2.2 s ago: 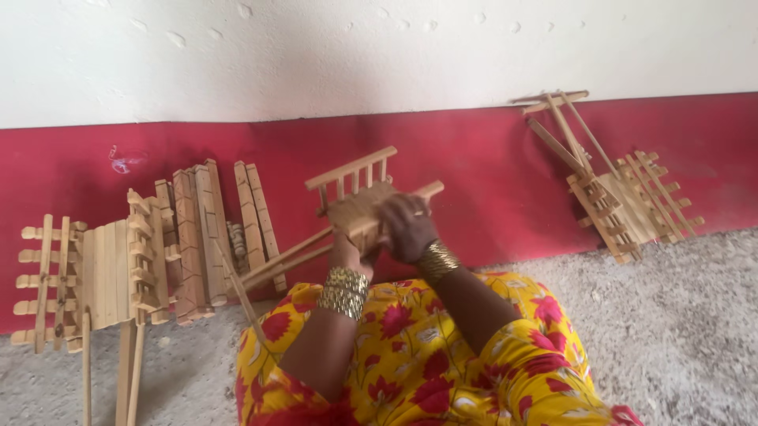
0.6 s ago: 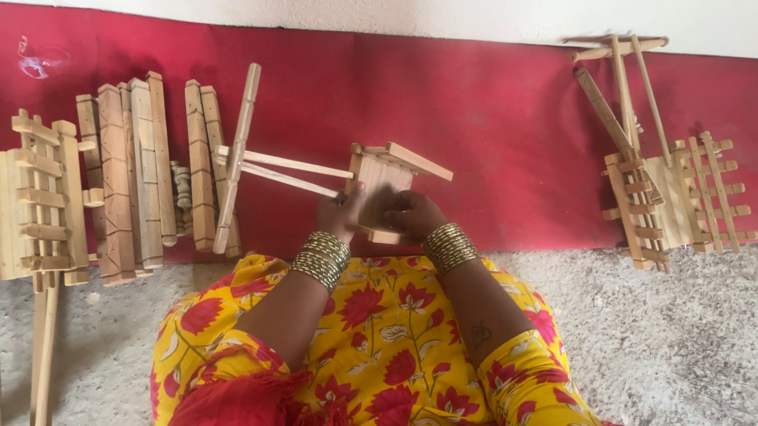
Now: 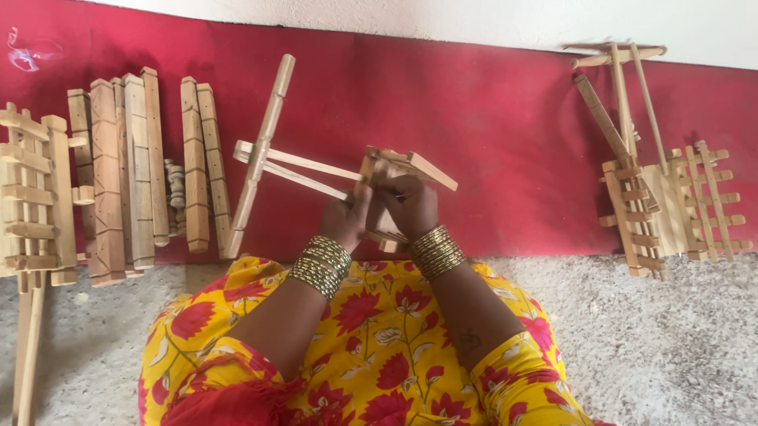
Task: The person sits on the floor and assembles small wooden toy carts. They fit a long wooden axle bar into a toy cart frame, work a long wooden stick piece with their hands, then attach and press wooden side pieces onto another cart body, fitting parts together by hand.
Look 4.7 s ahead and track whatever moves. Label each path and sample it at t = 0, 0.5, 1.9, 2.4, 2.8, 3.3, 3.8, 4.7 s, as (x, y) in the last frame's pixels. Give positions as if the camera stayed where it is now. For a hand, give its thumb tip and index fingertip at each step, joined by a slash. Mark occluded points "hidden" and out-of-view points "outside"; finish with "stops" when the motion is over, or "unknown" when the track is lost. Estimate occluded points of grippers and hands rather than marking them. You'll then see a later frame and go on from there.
wooden toy cart with ladder-like side rails: (381, 195) (379, 195) (358, 170) (346, 171) (338, 170) (344, 173) (362, 181) (360, 175)
left hand: (367, 185)/(362, 219) (353, 183)/(351, 216) (289, 132)/(309, 149) (308, 155)/(301, 147) (311, 165)/(295, 136) (334, 165)/(327, 147) (369, 181)/(346, 142) (372, 181)/(361, 150)
right hand: (381, 191)/(382, 185) (387, 191)/(388, 182) (420, 158)/(417, 152) (415, 159)/(415, 156) (393, 180)/(392, 176) (390, 182)/(387, 182) (398, 164)/(402, 167) (384, 161)/(385, 164)

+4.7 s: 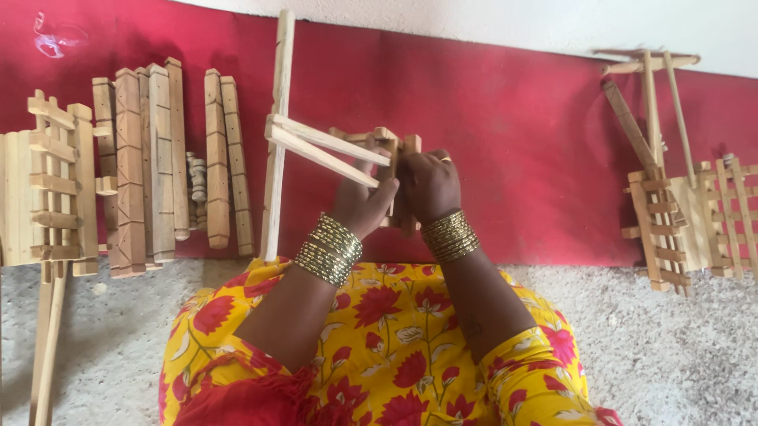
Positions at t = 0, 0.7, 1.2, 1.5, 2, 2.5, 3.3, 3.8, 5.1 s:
wooden toy cart with ladder-like side rails: (381, 175) (372, 173) (381, 178) (368, 171) (373, 170) (362, 173) (364, 173) (386, 178) (389, 197)
left hand: (394, 182)/(383, 150) (368, 164)/(366, 155) (383, 173)/(385, 165) (351, 153)/(354, 147) (356, 155)/(355, 144) (353, 162)/(349, 150) (351, 167)/(348, 148) (378, 178)/(385, 166) (367, 182)/(373, 179)
right hand: (406, 162)/(407, 165) (389, 188)/(388, 192) (398, 171)/(404, 175) (371, 206)/(386, 209) (372, 204)/(386, 207) (397, 194)/(404, 195) (415, 180)/(421, 181) (411, 173)/(413, 178) (449, 174)/(440, 175)

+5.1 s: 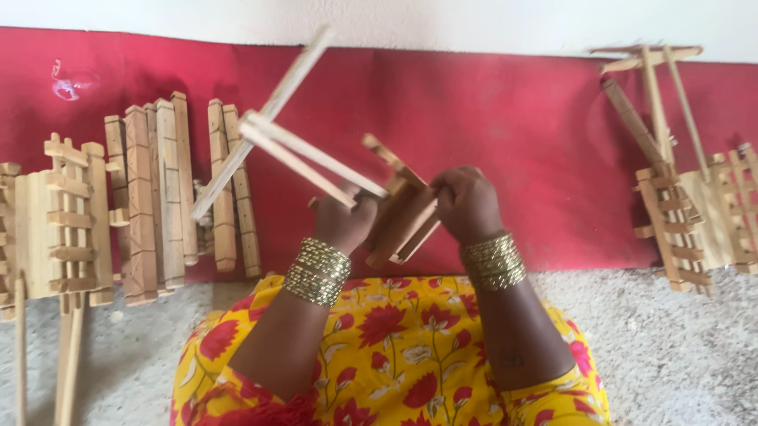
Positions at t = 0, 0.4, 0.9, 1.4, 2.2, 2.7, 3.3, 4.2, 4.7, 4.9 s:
wooden toy cart with ladder-like side rails: (391, 211) (379, 189) (364, 184) (370, 203) (376, 203) (381, 201) (379, 203) (370, 195) (368, 186) (373, 191)
left hand: (367, 198)/(374, 194) (384, 208)/(374, 190) (362, 180)/(367, 184) (354, 174)/(366, 178) (351, 180)/(357, 183) (350, 175)/(364, 179) (345, 176)/(357, 182) (345, 178)/(355, 180) (353, 212)/(350, 196) (355, 214)/(356, 186)
right hand: (449, 184)/(440, 186) (417, 188)/(412, 188) (409, 206)/(406, 206) (397, 194)/(397, 192) (435, 173)/(432, 172) (439, 168)/(439, 170) (437, 170)/(435, 170) (412, 193)/(422, 190) (415, 184)/(415, 181) (426, 173)/(425, 171)

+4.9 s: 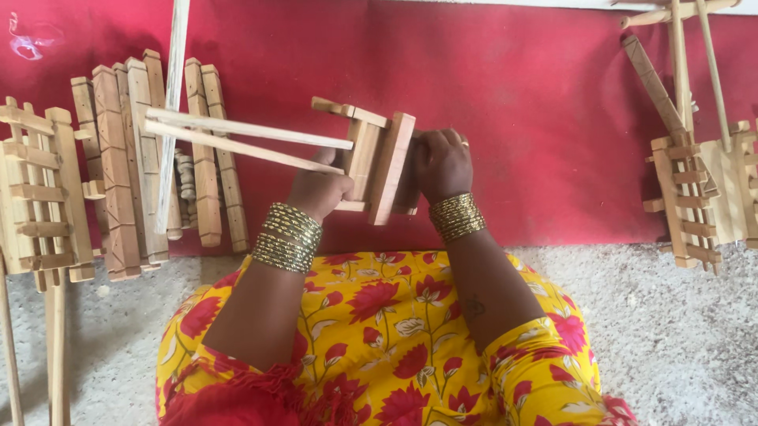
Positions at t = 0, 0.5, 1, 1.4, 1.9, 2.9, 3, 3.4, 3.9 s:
wooden toy cart with ladder-like side rails: (367, 160) (366, 158) (343, 161) (345, 143) (346, 147) (254, 105) (212, 117) (10, 201) (46, 225)
left hand: (348, 184)/(349, 154) (343, 179)/(350, 160) (320, 138)/(285, 138) (314, 138)/(300, 143) (319, 147)/(300, 139) (218, 127)/(228, 123) (183, 154)/(194, 148) (19, 270)/(45, 235) (50, 295)/(67, 257)
right hand: (424, 140)/(423, 137) (420, 152)/(411, 146) (391, 181)/(388, 178) (401, 157)/(400, 157) (397, 162)/(396, 160) (350, 166)/(341, 162) (315, 180)/(303, 176) (92, 242)/(87, 244) (124, 273)/(129, 270)

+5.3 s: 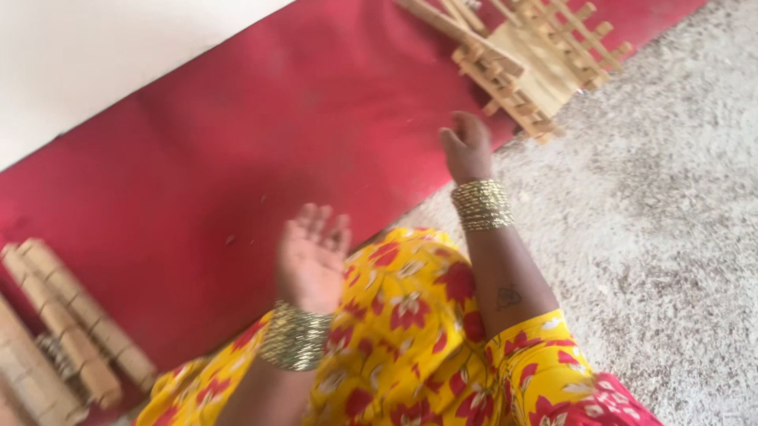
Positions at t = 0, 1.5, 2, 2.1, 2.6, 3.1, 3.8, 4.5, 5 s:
long grooved wooden bar: (456, 32) (397, 61) (278, 148) (270, 167) (254, 195) (222, 225) (255, 235) (252, 251) (227, 254)
left hand: (288, 223)/(311, 210) (400, 179)/(403, 168) (333, 181)/(343, 175) (309, 192)/(315, 184) (261, 238)/(291, 226) (245, 247)/(262, 239) (266, 270)/(278, 247) (228, 297)/(261, 259) (168, 277)/(225, 255)
right hand: (444, 130)/(454, 114) (423, 116)/(432, 116) (352, 212)/(352, 201) (341, 196)/(340, 178) (250, 217)/(241, 184) (245, 276)/(230, 230) (274, 215)/(257, 178) (274, 192)/(261, 181) (260, 227)/(245, 213)

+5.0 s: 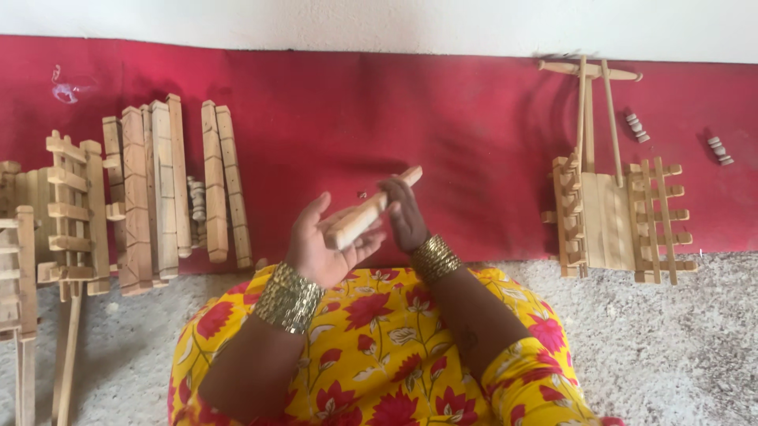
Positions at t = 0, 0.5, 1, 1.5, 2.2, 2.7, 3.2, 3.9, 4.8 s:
long grooved wooden bar: (374, 207) (367, 209) (362, 207) (367, 206) (363, 204) (353, 203) (356, 211) (338, 213) (306, 198)
left hand: (326, 197)/(367, 207) (321, 218)/(319, 200) (310, 214)/(310, 209) (322, 211)/(315, 214) (323, 217)/(308, 209) (255, 199)/(280, 209) (273, 210)/(278, 224) (291, 200)/(309, 208) (306, 184)/(297, 183)
right hand: (396, 203)/(379, 186) (353, 247)/(339, 209) (360, 224)/(352, 193) (395, 183)/(393, 171) (392, 180)/(391, 172) (364, 200)/(362, 189) (318, 251)/(311, 218) (350, 204)/(352, 203) (368, 193)/(374, 180)

